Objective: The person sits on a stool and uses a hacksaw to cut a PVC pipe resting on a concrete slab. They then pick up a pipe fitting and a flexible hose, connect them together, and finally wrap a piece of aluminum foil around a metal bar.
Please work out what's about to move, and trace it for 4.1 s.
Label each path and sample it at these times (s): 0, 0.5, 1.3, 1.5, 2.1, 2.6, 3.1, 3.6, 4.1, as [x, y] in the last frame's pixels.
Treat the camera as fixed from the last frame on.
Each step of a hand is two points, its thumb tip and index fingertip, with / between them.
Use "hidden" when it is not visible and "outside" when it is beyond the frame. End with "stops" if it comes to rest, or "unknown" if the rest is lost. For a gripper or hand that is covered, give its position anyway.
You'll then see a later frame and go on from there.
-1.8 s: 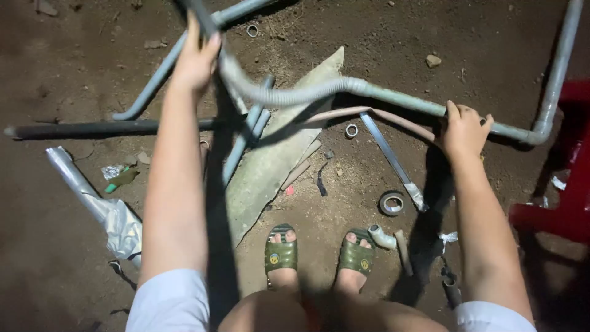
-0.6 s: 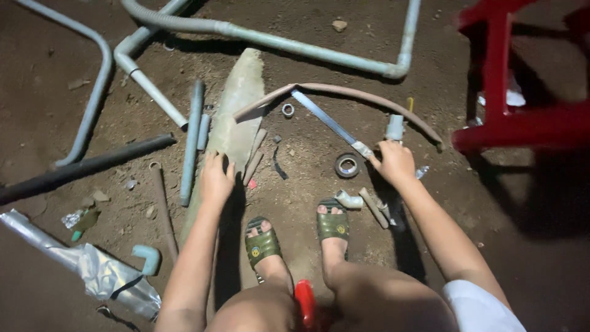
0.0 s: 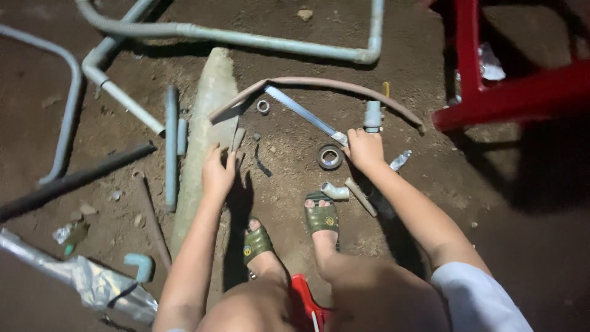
hacksaw blade with taped handle: [306, 114] [315, 120] [256, 155] [266, 138] [275, 146] [275, 148] [241, 149] [212, 142] [212, 149]
short brown curved hose: [155, 226] [155, 226] [154, 233] [156, 235] [166, 236] [157, 189] [213, 146] stops
left hand: [234, 155]/[227, 149] [215, 180]/[213, 177] [163, 232]/[156, 243] [164, 237]/[157, 244] [171, 239]/[162, 244] [166, 201]/[154, 200] [219, 155]/[208, 156] [215, 157]/[200, 144] [216, 157]/[201, 144]
right hand: [347, 148]/[353, 138] [346, 148]/[357, 149] [296, 194]/[293, 195] [293, 179]/[294, 185] [304, 177]/[308, 184] [298, 169]/[300, 175] [273, 159]/[282, 164] [238, 148]/[250, 152] [243, 155]/[255, 158]

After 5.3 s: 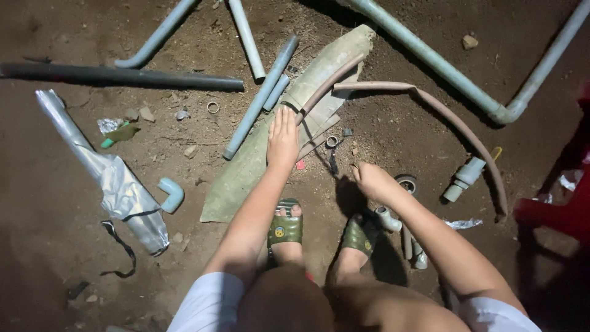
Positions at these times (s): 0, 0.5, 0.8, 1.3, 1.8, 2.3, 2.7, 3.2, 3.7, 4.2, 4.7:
hacksaw blade with taped handle: [324, 131] [303, 116] [325, 128] [325, 131] [295, 109] [304, 113] [337, 145] [313, 125] [297, 112] [303, 117] [323, 133]
right hand: [354, 170]/[362, 179] [336, 151]/[342, 161] [356, 171]/[363, 180] [353, 172]/[356, 178] [323, 139]/[328, 148] [338, 149]/[342, 158] [370, 180]/[375, 189] [343, 158]/[349, 167] [328, 140]/[332, 149] [335, 148]/[341, 156] [355, 172]/[360, 182]

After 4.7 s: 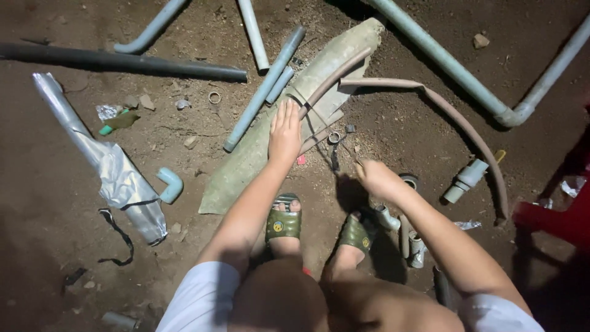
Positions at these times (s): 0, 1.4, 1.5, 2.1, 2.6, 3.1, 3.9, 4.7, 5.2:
hacksaw blade with taped handle: [326, 126] [300, 106] [304, 107] [302, 103] [305, 106] [327, 120] [299, 103] [326, 132] [306, 111]
right hand: [358, 168]/[362, 178] [330, 134]/[334, 144] [333, 140]/[337, 149] [331, 136]/[337, 145] [334, 133]/[339, 143] [358, 157]/[363, 168] [326, 135]/[332, 144] [354, 173]/[358, 182] [338, 144]/[342, 150]

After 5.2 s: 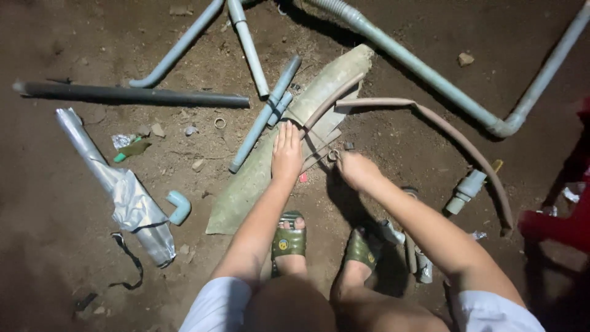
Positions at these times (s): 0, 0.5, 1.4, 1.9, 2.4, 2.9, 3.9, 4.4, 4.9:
hacksaw blade with taped handle: [309, 131] [302, 127] [328, 156] [306, 130] [384, 156] [378, 166] [374, 171] [376, 170] [381, 163]
short brown curved hose: [305, 128] [308, 130] [309, 130] [309, 128] [304, 130] [271, 132] [220, 142] [229, 143] [229, 143]
left hand: [301, 141]/[294, 125] [304, 142]/[297, 127] [304, 143]/[296, 126] [303, 142]/[296, 125] [301, 142]/[295, 125] [265, 142]/[263, 125] [222, 149]/[214, 140] [254, 142]/[249, 133] [259, 154]/[249, 144]
right hand: [340, 161]/[344, 167] [333, 149]/[338, 157] [360, 189]/[363, 194] [338, 162]/[341, 170] [396, 200]/[394, 210] [397, 209]/[400, 212] [395, 212]/[397, 213] [396, 213]/[399, 211] [402, 207]/[402, 203]

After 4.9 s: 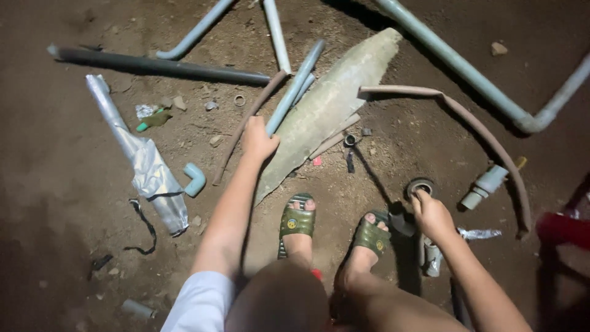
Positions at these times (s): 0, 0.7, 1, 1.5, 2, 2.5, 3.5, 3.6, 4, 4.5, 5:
hacksaw blade with taped handle: [396, 155] [394, 152] [384, 127] [340, 101] [334, 99] [332, 101] [350, 126] [340, 113] [351, 123] [334, 99] [325, 94]
straight blue-gray PVC pipe: [288, 101] [286, 106] [304, 134] [302, 131] [299, 133] stops
left hand: [273, 137]/[264, 126] [275, 137]/[268, 137] [283, 158]/[268, 155] [279, 157]/[265, 150] [294, 143]/[283, 126] [328, 120]/[319, 102] [328, 119]/[316, 103] stops
right hand: [414, 201]/[415, 198] [408, 201]/[411, 200] [394, 178]/[394, 181] [355, 127]/[357, 136] [352, 125]/[354, 132] [355, 128]/[354, 133] [376, 166]/[379, 176] [365, 153]/[368, 162] [377, 162]/[379, 170] [359, 138]/[362, 147] [348, 122]/[350, 133]

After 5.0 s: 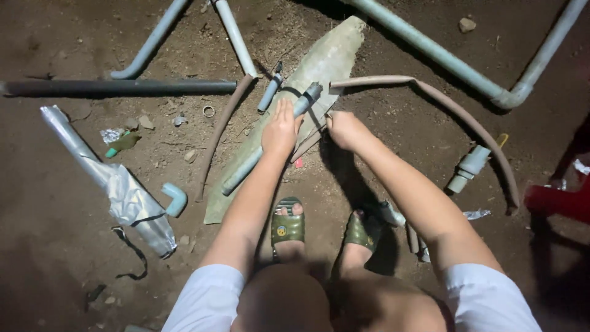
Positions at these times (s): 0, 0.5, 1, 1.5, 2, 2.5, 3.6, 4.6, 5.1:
hacksaw blade with taped handle: [300, 93] [312, 103] [334, 127] [332, 132] [316, 109] [296, 92] [305, 97] [337, 129] [308, 99]
right hand: [327, 119]/[331, 129] [344, 140]/[347, 148] [369, 165]/[374, 173] [362, 174]/[366, 182] [347, 149]/[350, 159] [323, 123]/[330, 135] [334, 130]/[340, 138] [372, 167]/[376, 179] [339, 136]/[347, 144]

